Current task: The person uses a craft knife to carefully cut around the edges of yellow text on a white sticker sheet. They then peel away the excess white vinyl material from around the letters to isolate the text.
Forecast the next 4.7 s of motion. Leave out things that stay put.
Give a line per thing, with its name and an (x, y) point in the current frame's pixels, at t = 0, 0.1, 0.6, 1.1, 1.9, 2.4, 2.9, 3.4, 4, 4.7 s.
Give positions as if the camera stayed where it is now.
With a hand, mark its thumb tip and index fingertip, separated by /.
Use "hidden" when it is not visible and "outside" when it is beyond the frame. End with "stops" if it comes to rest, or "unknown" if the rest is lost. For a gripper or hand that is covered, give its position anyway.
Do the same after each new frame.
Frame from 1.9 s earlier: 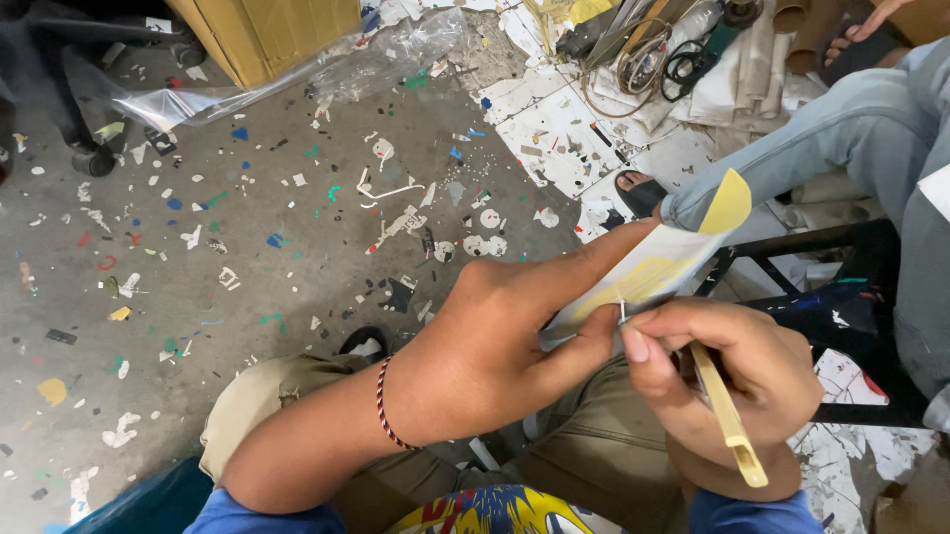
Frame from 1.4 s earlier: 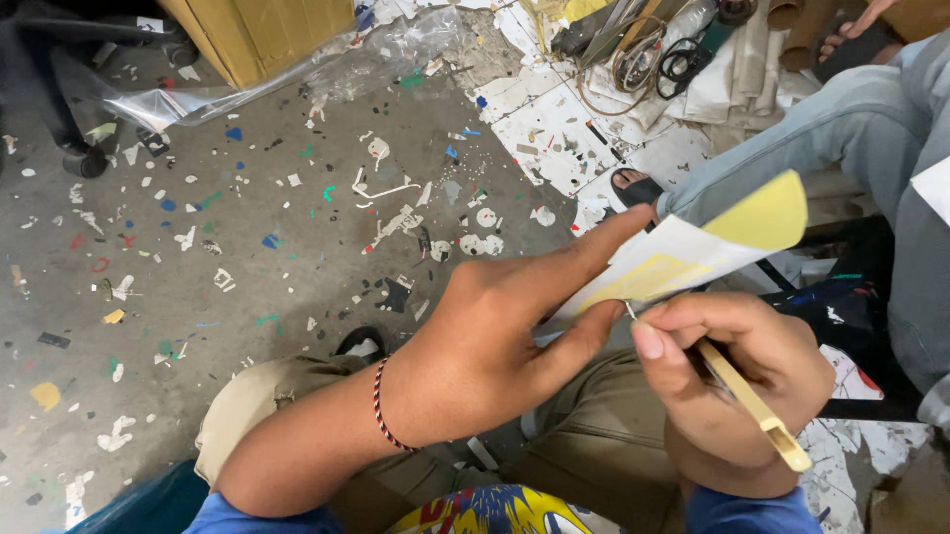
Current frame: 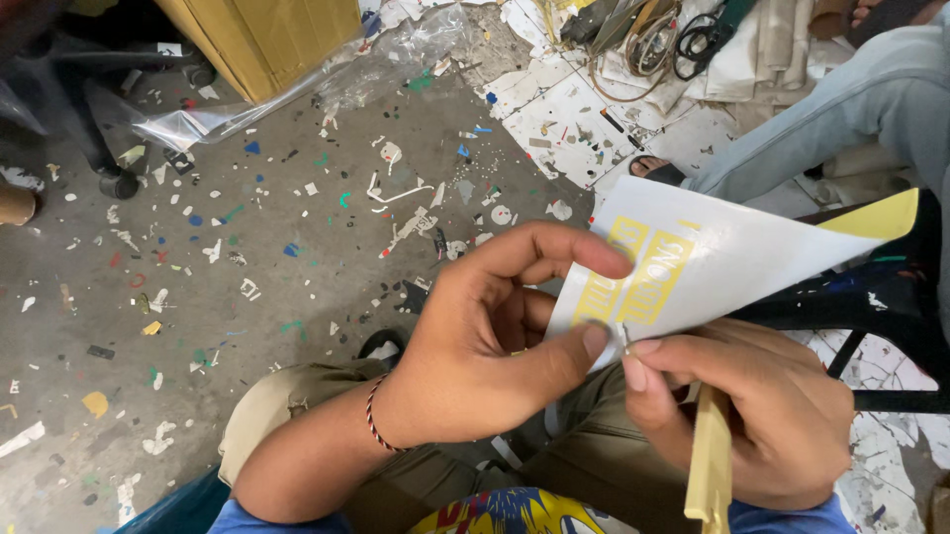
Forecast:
white sticker sheet with yellow text: (705, 260) (705, 259) (709, 263) (701, 262) (696, 267) (702, 276) (701, 289) (682, 290) (666, 289) (666, 275)
yellow craft knife: (711, 445) (720, 444) (808, 445) (789, 448) (782, 438) (778, 457) (773, 463) (791, 425) (786, 415) (784, 414)
left hand: (596, 335)/(617, 259) (598, 343)/(619, 260) (605, 331)/(625, 244) (595, 325)/(624, 245) (609, 343)/(643, 257) (607, 350)/(645, 265) (601, 358)/(650, 278) (582, 364)/(642, 281) (573, 355)/(637, 271) (577, 342)/(626, 258)
right hand: (630, 348)/(657, 327) (635, 347)/(666, 329) (802, 460)/(777, 402) (738, 451)/(759, 405) (706, 430)/(717, 378) (713, 452)/(703, 398) (696, 450)/(698, 399) (716, 432)/(718, 374) (715, 426)/(719, 365) (719, 414)/(723, 361)

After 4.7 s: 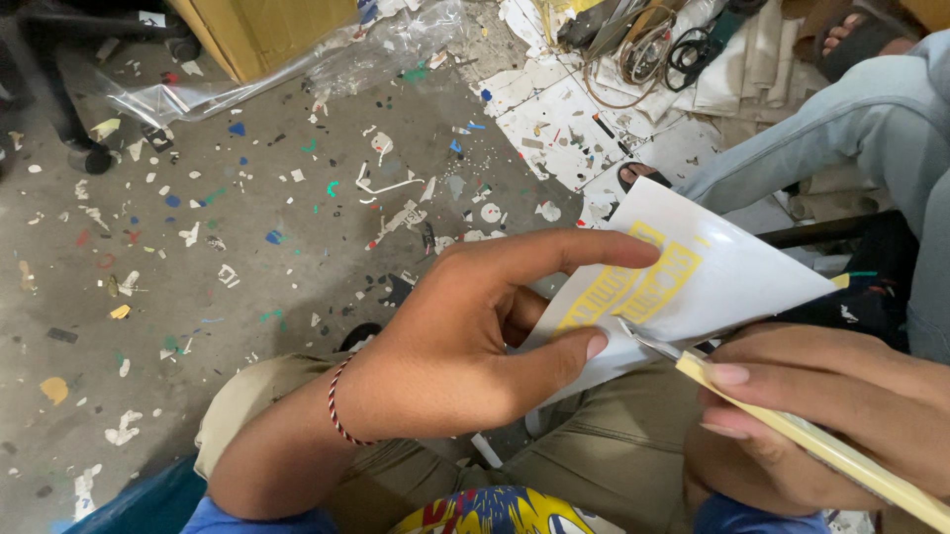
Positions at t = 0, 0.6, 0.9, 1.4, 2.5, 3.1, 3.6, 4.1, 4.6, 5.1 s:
white sticker sheet with yellow text: (683, 279) (690, 279) (689, 278) (684, 278) (674, 272) (668, 284) (664, 281) (658, 281) (659, 295) (655, 297)
yellow craft knife: (787, 424) (794, 434) (794, 433) (798, 428) (742, 461) (748, 464) (736, 469) (745, 458) (734, 467) (718, 468)
left hand: (586, 345)/(641, 260) (587, 348)/(646, 260) (587, 349)/(643, 263) (585, 349)/(643, 263) (610, 344)/(648, 274) (607, 351)/(656, 273) (601, 353)/(652, 275) (599, 347)/(645, 270) (609, 360)/(652, 267) (611, 345)/(643, 264)
right hand: (720, 422)/(727, 368) (738, 426)/(741, 385) (737, 423)/(743, 381) (739, 415)/(747, 382) (640, 350)/(669, 331) (646, 353)/(679, 342) (629, 346)/(661, 331) (644, 342)/(677, 332) (633, 350)/(662, 335) (628, 346)/(656, 336)

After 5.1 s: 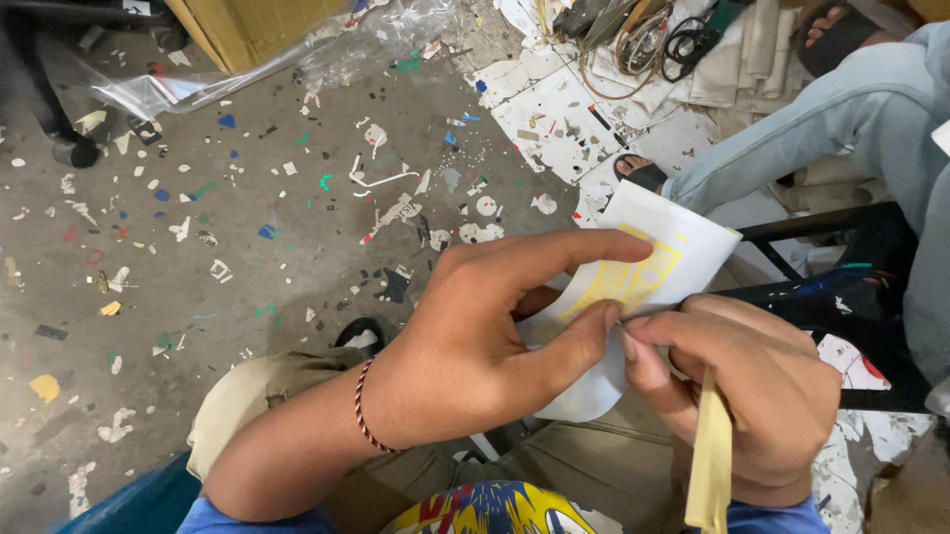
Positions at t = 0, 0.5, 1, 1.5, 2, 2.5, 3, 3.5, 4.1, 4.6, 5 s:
white sticker sheet with yellow text: (649, 276) (644, 282) (643, 288) (643, 290) (634, 297) (548, 232) (602, 244) (611, 287) (616, 261) stops
yellow craft knife: (711, 445) (692, 448) (719, 443) (743, 432) (817, 427) (815, 228) hidden hidden hidden hidden hidden
left hand: (606, 323)/(637, 245) (602, 315)/(630, 247) (603, 315)/(635, 243) (601, 314)/(634, 239) (596, 301)/(623, 226) (519, 216)/(526, 149) (515, 174)/(574, 154) (578, 231)/(602, 155) (568, 233)/(596, 168) (579, 231)/(589, 165) (580, 202)/(597, 151)
right hand: (623, 330)/(649, 318) (626, 334)/(655, 330) (644, 337)/(671, 329) (667, 332)/(701, 319) (712, 318)/(736, 310) (731, 216)/(742, 195) (655, 202)/(663, 195) (633, 197)/(637, 189) (637, 195)/(636, 189) (636, 186)/(630, 179) (641, 166)/(627, 159)

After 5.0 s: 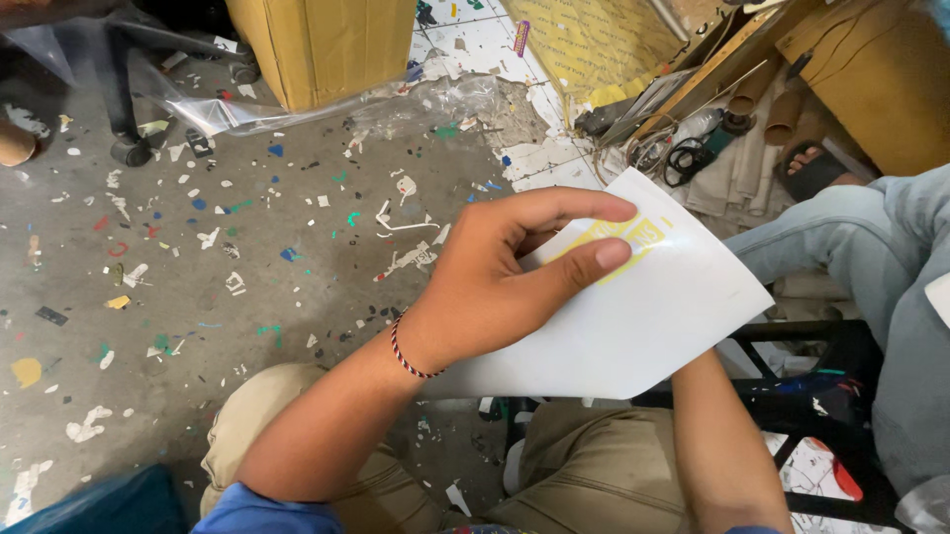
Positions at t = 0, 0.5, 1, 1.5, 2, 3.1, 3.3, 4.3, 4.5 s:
white sticker sheet with yellow text: (631, 304) (643, 277) (702, 287) (700, 293) (703, 281) (582, 360) (584, 361) (592, 358) (593, 355)
yellow craft knife: hidden (830, 316) (886, 355) (892, 402) (889, 387) (754, 353) (744, 355) (718, 412) (726, 442)
left hand: (609, 253)/(624, 217) (581, 243)/(619, 153) (596, 310)/(643, 220) (586, 310)/(640, 247) (611, 324)/(651, 235) (531, 377)/(553, 316) (530, 380)/(556, 324) (523, 381)/(556, 323) (522, 380)/(557, 322)
right hand: (640, 245)/(627, 239) (741, 288)/(716, 271) (817, 311)/(791, 300) (811, 350)/(776, 351) (797, 323)/(775, 338) (788, 367)/(743, 327) (723, 362)/(707, 316) (729, 431)/(704, 418) (773, 461)/(737, 425)

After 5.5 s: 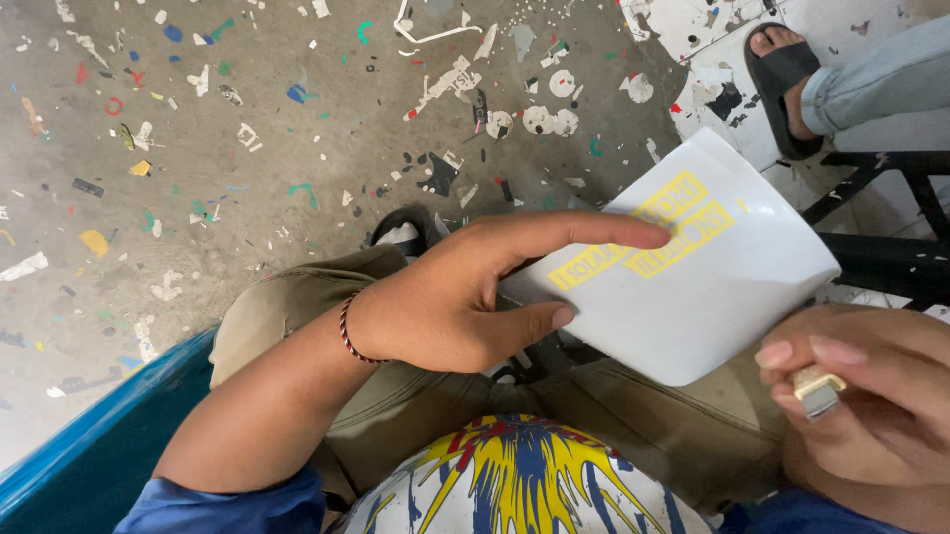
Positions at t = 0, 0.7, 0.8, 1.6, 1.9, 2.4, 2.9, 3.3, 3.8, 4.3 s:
white sticker sheet with yellow text: (690, 264) (704, 269) (705, 266) (708, 255) (708, 253) (710, 256) (697, 249) (687, 251) (693, 246) (706, 252)
yellow craft knife: (818, 392) (906, 412) (882, 421) (694, 406) (679, 404) (695, 413) (729, 415) (726, 413) (715, 411) (693, 419)
left hand: (553, 318)/(639, 246) (561, 322)/(632, 227) (560, 323)/(631, 228) (565, 323)/(631, 226) (568, 326)/(633, 231) (570, 325)/(630, 230) (572, 324)/(636, 236) (574, 323)/(633, 239) (579, 325)/(638, 240) (558, 326)/(635, 253)
right hand: (779, 396)/(813, 333) (849, 473)/(840, 457) (830, 471)/(832, 448) (697, 409)/(698, 420) (700, 419)/(682, 419) (690, 416)/(702, 428) (694, 399)/(717, 391) (686, 397)/(712, 388) (682, 390)/(695, 388) (676, 414)/(679, 410)

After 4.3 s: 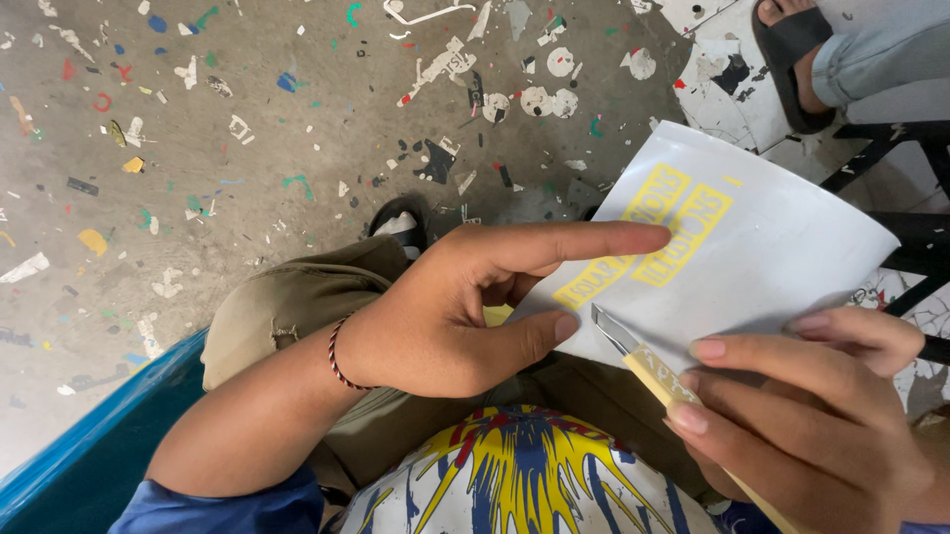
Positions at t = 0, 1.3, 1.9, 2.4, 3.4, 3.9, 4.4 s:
white sticker sheet with yellow text: (712, 249) (695, 255) (685, 256) (667, 246) (655, 259) (652, 260) (643, 259)
yellow craft knife: (698, 423) (681, 412) (686, 415) (744, 414) (761, 410) (765, 405) (760, 391)
left hand: (555, 327)/(635, 251) (540, 338)/(636, 247) (531, 338)/(634, 254) (545, 342)/(626, 238) (562, 343)/(633, 242) stops
right hand: (680, 417)/(683, 415) (691, 436)/(694, 432) (697, 436)/(706, 437) (711, 414)/(746, 394) (731, 411)/(757, 385) (735, 412)/(753, 378) (739, 396)/(748, 356)

